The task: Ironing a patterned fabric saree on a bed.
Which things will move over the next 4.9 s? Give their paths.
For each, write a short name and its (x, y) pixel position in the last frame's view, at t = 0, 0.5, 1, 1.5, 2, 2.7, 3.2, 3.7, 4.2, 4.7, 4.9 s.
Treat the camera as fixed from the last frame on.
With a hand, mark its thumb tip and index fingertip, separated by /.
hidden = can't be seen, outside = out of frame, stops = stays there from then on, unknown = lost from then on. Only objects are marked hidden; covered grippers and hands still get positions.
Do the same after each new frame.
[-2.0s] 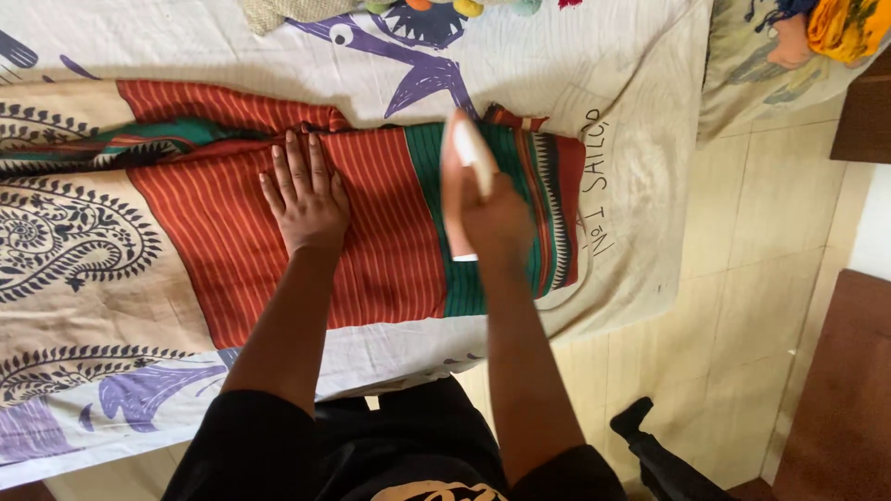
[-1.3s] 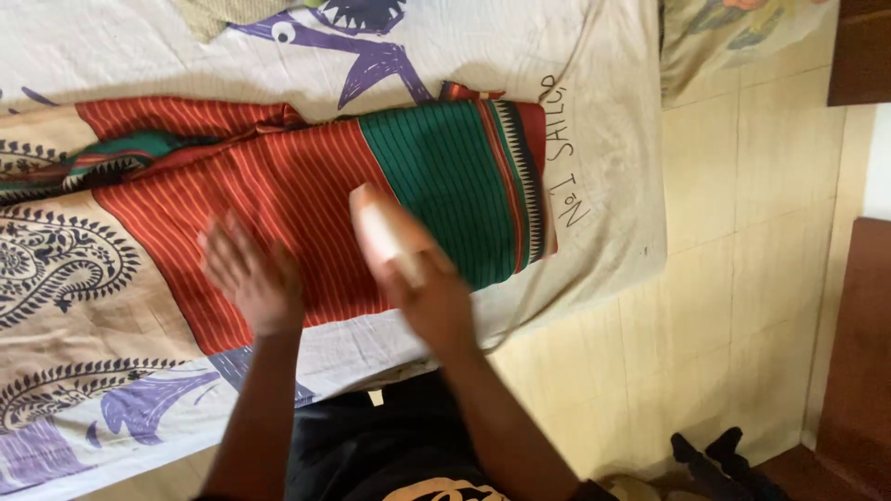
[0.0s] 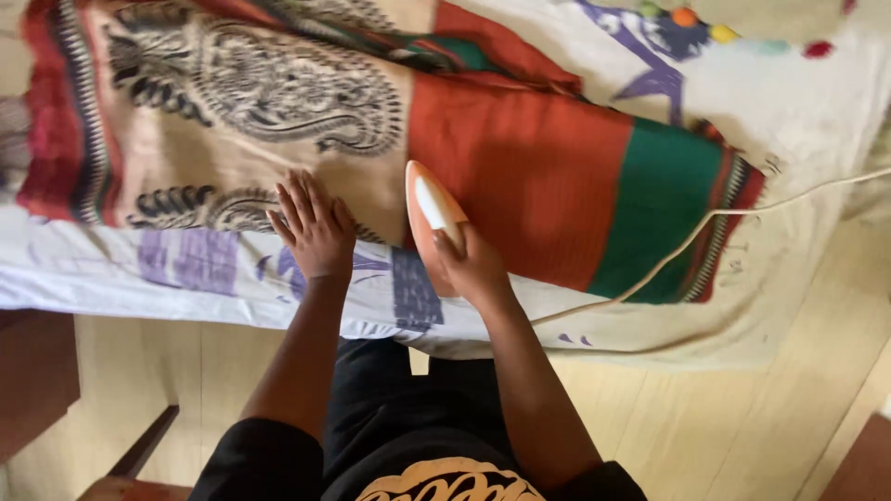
peach and white electric iron: (436, 227) (303, 203) (359, 221) (431, 244) (456, 270) (383, 260) (290, 227) (402, 231) (212, 197) (101, 169) (131, 173)
left hand: (335, 199)/(302, 172) (214, 189)/(176, 164) (216, 184)/(179, 158) (247, 193)/(205, 162) (372, 228)/(399, 228) (303, 247)/(305, 238) (214, 230)/(170, 197) (199, 228)/(154, 192) (97, 200)/(39, 172) (54, 199)/(7, 167) (60, 197)/(14, 166)
right hand: (434, 235)/(447, 235) (286, 202)/(319, 199) (346, 210)/(377, 225) (446, 233)/(446, 253) (487, 265)/(483, 283) (381, 248)/(394, 258) (257, 229)/(297, 231) (392, 223)/(422, 234) (195, 207)/(241, 200) (73, 197)/(112, 176) (104, 197)/(149, 181)

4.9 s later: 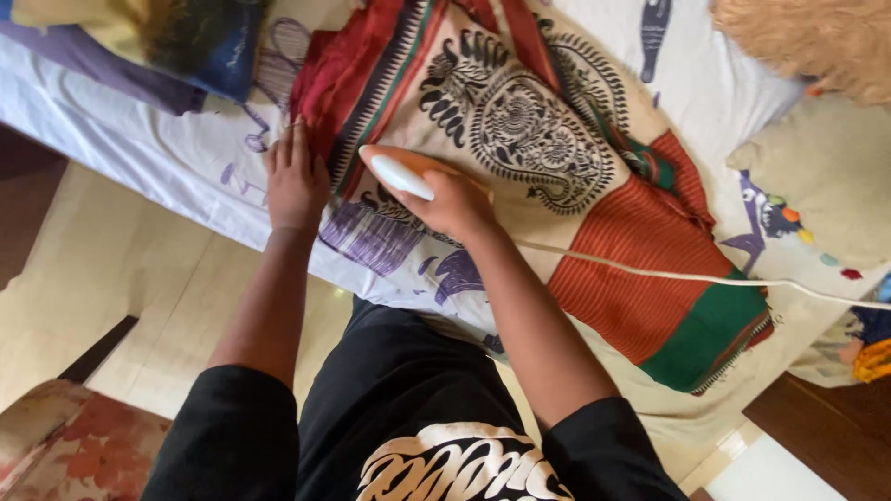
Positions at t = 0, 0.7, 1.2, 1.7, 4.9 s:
peach and white electric iron: (422, 180) (530, 261) (563, 264) (549, 173) (768, 393)
left hand: (316, 157)/(299, 118) (293, 161)/(277, 120) (369, 131)/(363, 93) (438, 122)/(437, 75) (400, 360)/(411, 336)
right hand: (400, 194)/(422, 186) (517, 262)/(528, 255) (560, 253)/(563, 258) (542, 164)/(550, 175) (740, 403)/(759, 399)

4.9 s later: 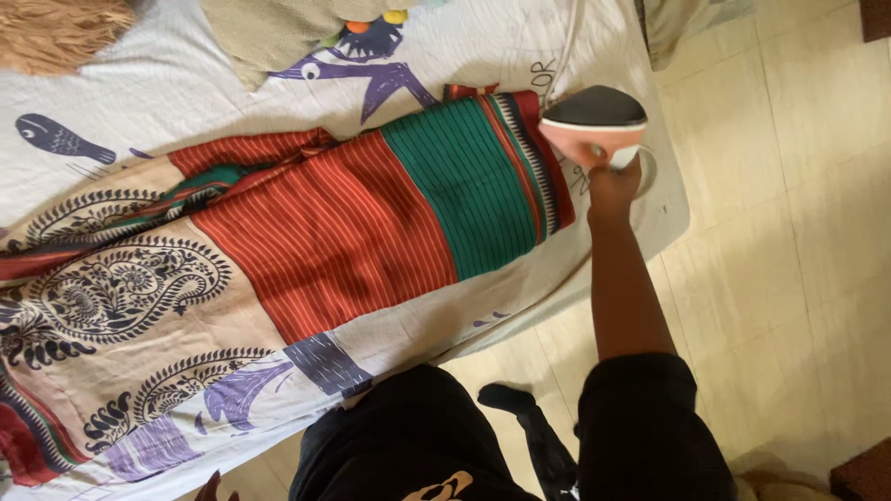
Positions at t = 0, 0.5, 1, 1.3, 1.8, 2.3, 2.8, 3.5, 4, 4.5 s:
peach and white electric iron: (594, 128) (607, 106) (607, 106) (607, 106) (607, 106) (607, 106) (607, 106) (607, 106) (607, 106) (595, 52)
red, green and cream patterned saree: (239, 264) (239, 264) (239, 264) (226, 253) (222, 254) (190, 266) (181, 260) (192, 252) stops
left hand: (241, 491)/(226, 469) (134, 381)/(99, 354) (58, 276)/(6, 229) (3, 266)/outside (2, 254)/outside outside outside (27, 358)/outside unknown
right hand: (595, 164)/(610, 135) (494, 214)/(505, 190) (113, 246)/(27, 185) (95, 244)/(45, 194) (93, 211)/(78, 198) (60, 217)/(82, 198) (94, 191)/(96, 158) (449, 299)/(463, 274) (615, 220)/(641, 203) (597, 83)/(612, 80)

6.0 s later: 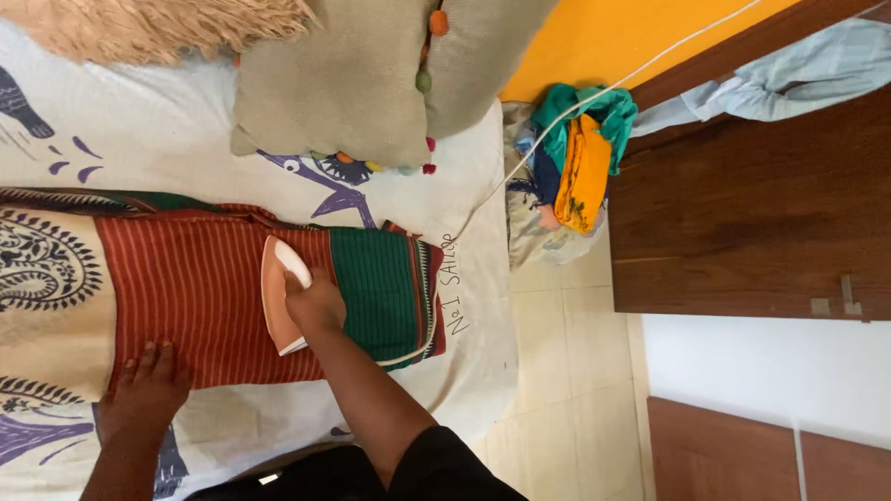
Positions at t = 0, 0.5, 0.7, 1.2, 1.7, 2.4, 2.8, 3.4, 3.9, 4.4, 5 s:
peach and white electric iron: (288, 294) (357, 302) (397, 307) (291, 283) (176, 278) (414, 279) (303, 329) (414, 346) (377, 330) (216, 332) (356, 299)
left hand: (188, 367)/(168, 339) (192, 368)/(171, 338) (188, 369)/(166, 339) (189, 372)/(166, 340) (184, 373)/(174, 344) (186, 371)/(170, 342) (190, 368)/(168, 340) (187, 372)/(166, 347) (182, 374)/(159, 346) (166, 390)/(162, 351) (93, 352)/(100, 335)
right hand: (286, 275)/(308, 276) (359, 287)/(374, 290) (398, 291)/(411, 294) (293, 270)/(316, 268) (162, 267)/(191, 252) (413, 256)/(429, 247) (308, 322)/(324, 313) (408, 343)/(420, 335) (369, 330)/(387, 323) (191, 337)/(204, 305) (345, 282)/(369, 285)

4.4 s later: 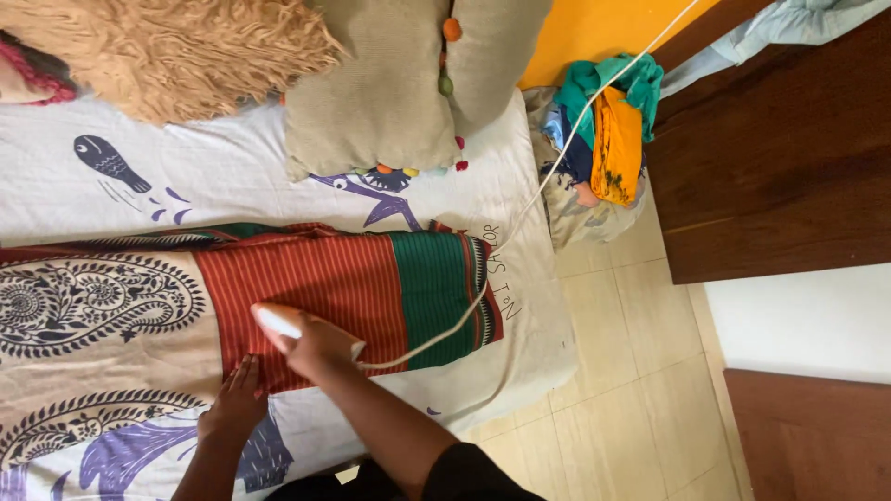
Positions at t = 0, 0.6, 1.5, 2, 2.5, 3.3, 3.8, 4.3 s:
peach and white electric iron: (303, 334) (415, 297) (148, 299) (244, 283) (343, 278) (444, 282) (265, 329) (101, 388)
left hand: (260, 388)/(253, 356) (200, 359)/(202, 345) (98, 390)/(69, 357) (114, 386)/(74, 355) (127, 387)/(82, 351) (132, 382)/(88, 348) (111, 393)/(75, 354) (98, 396)/(82, 360)
right hand: (284, 339)/(291, 312) (405, 283)/(425, 284) (129, 293)/(158, 272) (232, 276)/(255, 256) (338, 270)/(360, 260) (447, 265)/(455, 274) (273, 314)/(282, 318) (85, 389)/(119, 376)

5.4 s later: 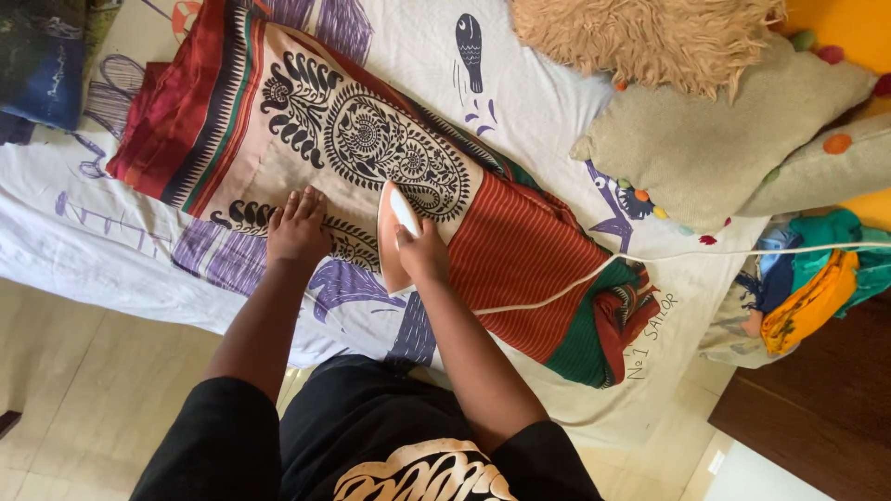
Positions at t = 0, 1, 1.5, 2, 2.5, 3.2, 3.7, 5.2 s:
peach and white electric iron: (400, 235) (441, 262) (464, 281) (483, 292) (510, 309) (547, 338) (566, 349) (611, 344)
left hand: (327, 226)/(321, 192) (326, 226)/(320, 192) (328, 226)/(321, 192) (326, 225)/(320, 190) (324, 229)/(320, 192) (321, 263)/(321, 226) (312, 391)/(299, 356) (343, 413)/(328, 385)
right hand: (397, 228)/(416, 224) (451, 252)/(456, 261) (479, 270)/(478, 281) (498, 285)/(497, 292) (524, 304)/(523, 308) (554, 332)/(558, 338) (571, 344)/(579, 349) (617, 343)/(615, 341)

